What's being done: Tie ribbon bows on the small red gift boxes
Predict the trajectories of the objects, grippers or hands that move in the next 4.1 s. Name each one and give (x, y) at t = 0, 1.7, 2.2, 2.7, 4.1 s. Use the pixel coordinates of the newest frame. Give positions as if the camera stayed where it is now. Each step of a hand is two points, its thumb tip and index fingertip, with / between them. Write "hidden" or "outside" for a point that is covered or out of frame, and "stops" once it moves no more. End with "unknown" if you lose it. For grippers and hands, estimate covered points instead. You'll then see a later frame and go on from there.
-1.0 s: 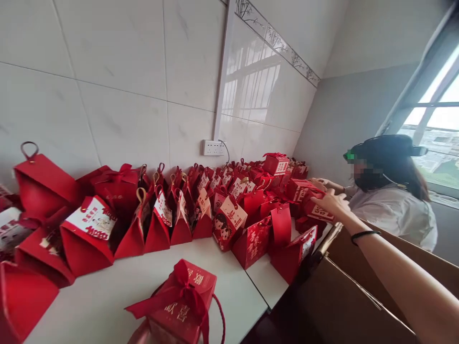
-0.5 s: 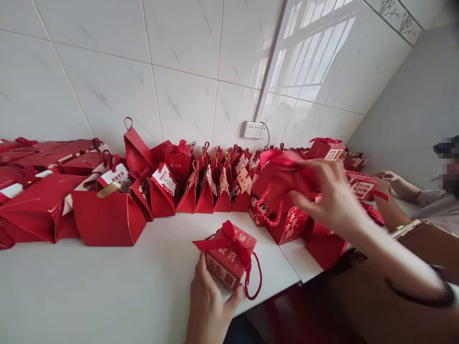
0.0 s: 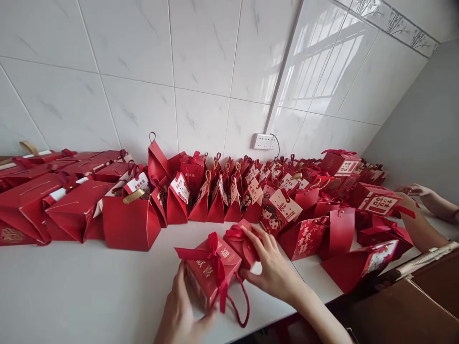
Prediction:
small red gift box with gold lettering and red cord handle: (213, 269) (185, 244) stops
small red gift box with white double-happiness label: (242, 244) (219, 232) stops
plain red gift box with satin ribbon and gold cord: hidden hidden (315, 175) hidden (224, 316)
right hand: (246, 269)/(244, 229) (330, 182)/(336, 183) (313, 166)/(334, 166) unknown

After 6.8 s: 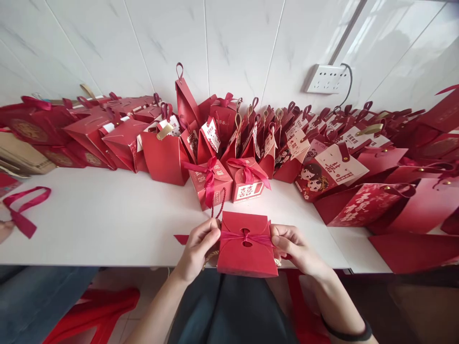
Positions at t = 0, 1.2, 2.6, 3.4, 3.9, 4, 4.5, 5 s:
plain red gift box with satin ribbon and gold cord: (247, 245) (248, 246) (244, 250) (245, 280) (243, 250) (243, 250) (244, 246) (244, 246)
left hand: (219, 225)/(208, 241) (218, 229)/(210, 244) (163, 225)/(149, 240) (226, 195)/(255, 157) (153, 206)/(157, 224) (193, 228)/(195, 229) (218, 229)/(205, 243) (220, 232)/(208, 246)
right hand: (270, 233)/(282, 249) (272, 236)/(284, 250) (354, 219)/(352, 241) (329, 181)/(277, 167) (330, 219)/(324, 248) (294, 227)/(285, 239) (272, 240)/(274, 244) (270, 236)/(270, 242)

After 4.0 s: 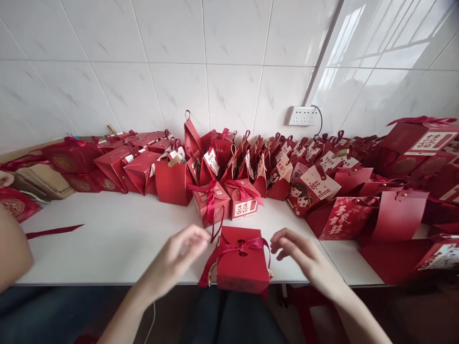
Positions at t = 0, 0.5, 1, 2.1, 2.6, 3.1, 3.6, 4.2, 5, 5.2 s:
plain red gift box with satin ribbon and gold cord: (242, 259) (244, 261) (244, 261) (244, 261) (243, 264) (248, 271) (244, 267) stops
left hand: (201, 242)/(201, 246) (221, 245)/(209, 261) (222, 248)/(212, 264) (225, 246)/(221, 256) (227, 254)/(228, 259) (236, 249)/(249, 255) (219, 248)/(231, 259) (247, 228)/(240, 242) (235, 238)/(237, 244) (235, 245)/(239, 248)
right hand: (283, 239)/(279, 253) (266, 252)/(271, 259) (265, 250)/(268, 258) (263, 252)/(255, 265) (251, 243)/(242, 244) (248, 243)/(242, 249) (243, 241)/(237, 243) (246, 245)/(242, 253) (246, 241)/(243, 244) (246, 241)/(243, 245)

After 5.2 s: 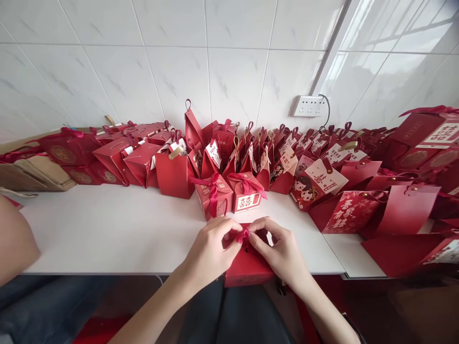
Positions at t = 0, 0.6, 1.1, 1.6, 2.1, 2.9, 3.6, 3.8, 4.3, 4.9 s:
left hand: (237, 233)/(241, 237) (246, 231)/(241, 239) (245, 233)/(239, 242) (243, 231)/(237, 239) (223, 252)/(228, 256) (231, 250)/(232, 263) (225, 244)/(225, 261) (228, 245)/(228, 260) (226, 255)/(240, 248) (231, 252)/(247, 229)
right hand: (249, 230)/(246, 233) (249, 229)/(249, 235) (258, 232)/(255, 237) (258, 245)/(251, 245) (285, 245)/(266, 245) (263, 247)/(279, 269) (278, 247)/(286, 262) (273, 224)/(276, 234) (246, 227)/(250, 232) (268, 262)/(287, 287)

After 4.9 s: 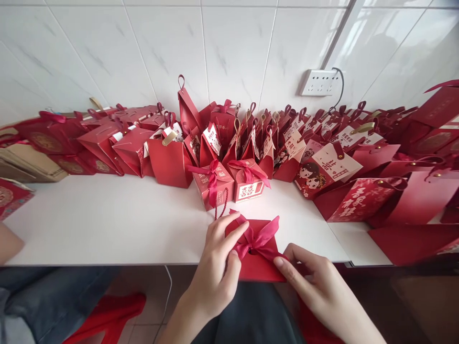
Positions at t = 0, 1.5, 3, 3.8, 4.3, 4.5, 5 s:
plain red gift box with satin ribbon and gold cord: (255, 250) (252, 249) (242, 240) (241, 234) (240, 233) (241, 234) (245, 233)
left hand: (230, 245)/(248, 221) (224, 238)/(215, 258) (207, 229)/(205, 223) (235, 275)/(231, 294) (231, 302)/(230, 316) (201, 263)/(201, 274) (230, 242)/(229, 241)
right hand: (271, 256)/(289, 279) (274, 235)/(287, 254) (268, 283)/(269, 259) (250, 259)/(247, 247) (262, 265)/(254, 260) (267, 265)/(258, 261) (264, 275)/(259, 270)

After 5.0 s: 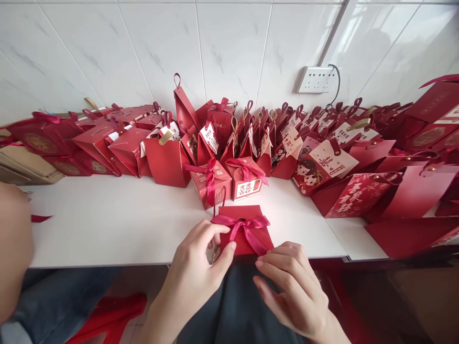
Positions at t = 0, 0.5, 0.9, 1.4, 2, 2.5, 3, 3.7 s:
left hand: (229, 242)/(228, 241) (230, 254)/(241, 257) (231, 230)/(245, 231) (240, 225)/(248, 231) (243, 227)/(246, 231) (242, 241)/(250, 226) (230, 287)/(245, 286) (220, 214)/(209, 233)
right hand: (263, 274)/(258, 269) (261, 265)/(241, 252) (254, 266)/(244, 265) (264, 275)/(261, 289) (246, 281)/(233, 276) (244, 309)/(231, 303) (300, 235)/(287, 247) (259, 214)/(271, 236)

